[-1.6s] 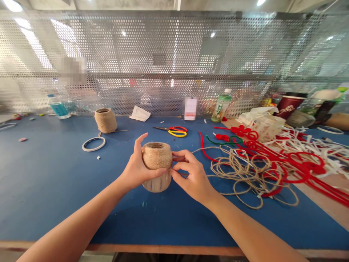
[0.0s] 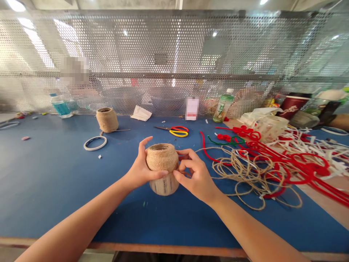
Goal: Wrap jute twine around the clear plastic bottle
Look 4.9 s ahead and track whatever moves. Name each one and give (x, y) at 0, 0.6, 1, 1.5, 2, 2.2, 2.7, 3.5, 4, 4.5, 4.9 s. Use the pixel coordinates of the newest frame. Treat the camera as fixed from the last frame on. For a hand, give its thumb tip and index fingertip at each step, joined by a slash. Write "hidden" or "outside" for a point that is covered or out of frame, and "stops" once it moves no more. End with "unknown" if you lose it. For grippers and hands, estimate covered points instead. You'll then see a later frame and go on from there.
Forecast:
left hand: (167, 173)/(152, 139) (167, 169)/(151, 141) (166, 166)/(151, 140) (167, 169)/(145, 136) (168, 168)/(146, 136) (167, 168)/(146, 137) (166, 169)/(148, 138) (169, 173)/(151, 139) (168, 171)/(151, 140) stops

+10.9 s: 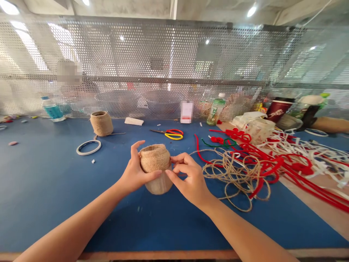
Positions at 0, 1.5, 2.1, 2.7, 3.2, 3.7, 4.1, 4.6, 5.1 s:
right hand: (168, 170)/(174, 180) (165, 173)/(175, 174) (166, 169)/(174, 175) (166, 171)/(174, 177) (170, 169)/(182, 176) (168, 168)/(179, 176) stops

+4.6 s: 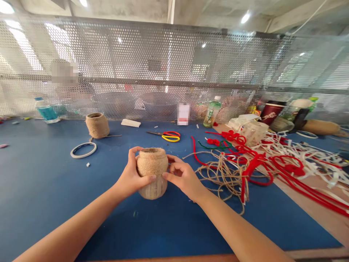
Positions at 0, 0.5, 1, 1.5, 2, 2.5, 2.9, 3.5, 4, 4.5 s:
loose jute twine: (227, 175) (227, 175) (226, 175) (225, 176) (224, 175) (225, 175) (227, 173) (226, 168) (221, 168) (220, 167)
right hand: (162, 174)/(175, 179) (162, 173)/(173, 179) (164, 171)/(176, 179) (164, 171)/(178, 180) (164, 174)/(175, 183) (163, 175)/(173, 184) (165, 176)/(171, 186) (164, 179)/(172, 185) (165, 174)/(174, 182) (164, 173)/(172, 181)

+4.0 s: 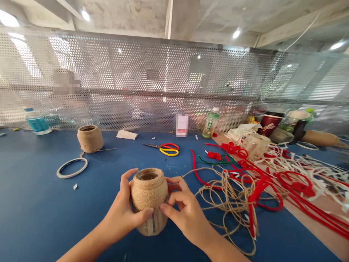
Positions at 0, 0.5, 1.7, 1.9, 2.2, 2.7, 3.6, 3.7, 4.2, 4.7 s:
loose jute twine: (227, 199) (225, 198) (223, 199) (221, 198) stops
left hand: (151, 205)/(137, 171) (154, 203)/(141, 172) (158, 209)/(146, 173) (159, 206)/(146, 174) (153, 199)/(144, 175) (151, 200)/(144, 175) (152, 203)/(141, 168) (152, 201)/(138, 166) (155, 207)/(133, 164) (154, 204)/(132, 164)
right hand: (161, 204)/(172, 215) (160, 203)/(170, 213) (161, 203)/(164, 211) (161, 203)/(165, 211) (162, 204)/(168, 212) (163, 203)/(165, 210) (159, 200)/(171, 208) (159, 199)/(170, 208) (160, 203)/(170, 212) (160, 207)/(167, 213)

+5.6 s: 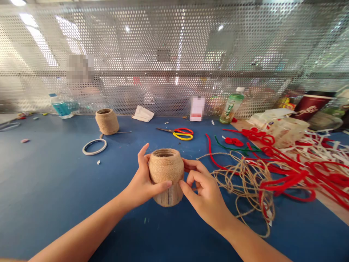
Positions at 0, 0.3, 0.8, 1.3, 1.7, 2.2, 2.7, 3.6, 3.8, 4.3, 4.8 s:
left hand: (170, 181)/(149, 145) (167, 174)/(147, 146) (173, 185)/(152, 148) (169, 182)/(150, 149) (169, 180)/(150, 151) (168, 179)/(149, 156) (167, 179)/(152, 156) (170, 184)/(151, 150) (172, 185)/(151, 150) (169, 184)/(154, 150) (169, 184)/(154, 152)
right hand: (181, 181)/(190, 192) (181, 181)/(190, 193) (178, 183)/(190, 195) (178, 187)/(187, 194) (182, 183)/(185, 191) (181, 181)/(185, 188) (176, 181)/(188, 185) (177, 186)/(188, 190) (181, 184)/(189, 190) (184, 182)/(186, 188) (182, 181)/(186, 186)

